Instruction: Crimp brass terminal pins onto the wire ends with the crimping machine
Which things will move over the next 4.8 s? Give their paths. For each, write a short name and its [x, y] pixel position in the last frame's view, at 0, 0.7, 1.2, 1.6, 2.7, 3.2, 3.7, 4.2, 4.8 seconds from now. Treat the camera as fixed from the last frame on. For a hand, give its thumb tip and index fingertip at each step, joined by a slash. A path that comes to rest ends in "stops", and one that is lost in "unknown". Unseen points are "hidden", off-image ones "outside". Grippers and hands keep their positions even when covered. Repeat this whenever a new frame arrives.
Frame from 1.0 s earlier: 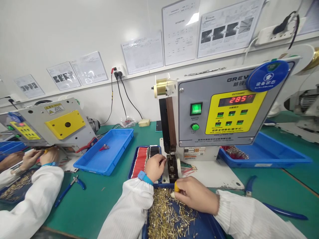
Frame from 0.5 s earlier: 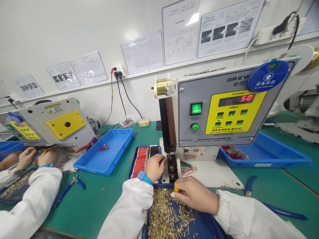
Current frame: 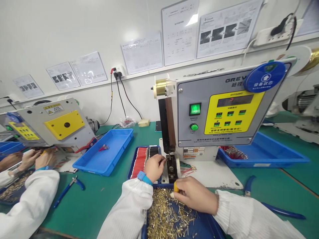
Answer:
left hand: [164, 159]/[165, 161] [164, 159]/[165, 161] [164, 159]/[165, 161] [164, 159]/[165, 161] [143, 153]/[144, 154] [139, 156]/[140, 158] [138, 155]/[139, 158] [151, 157]/[153, 159] [153, 160]/[155, 163]

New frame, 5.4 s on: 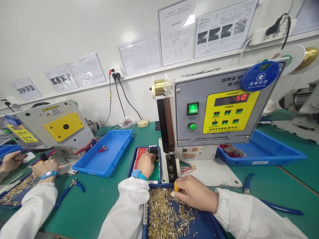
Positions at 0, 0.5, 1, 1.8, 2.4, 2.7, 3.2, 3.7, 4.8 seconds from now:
short black wire: hidden hidden hidden hidden hidden hidden hidden [155, 156] [162, 152]
left hand: [153, 157]/[155, 158] [152, 157]/[154, 159] [152, 156]/[154, 158] [151, 157]/[154, 159] [151, 156]/[154, 159] [152, 156]/[154, 159] [152, 156]/[154, 158] [152, 156]/[154, 159] [159, 153]/[161, 154]
right hand: [174, 192]/[182, 195] [174, 192]/[182, 196] [173, 190]/[182, 194] [177, 163]/[176, 160] [172, 156]/[175, 159] stops

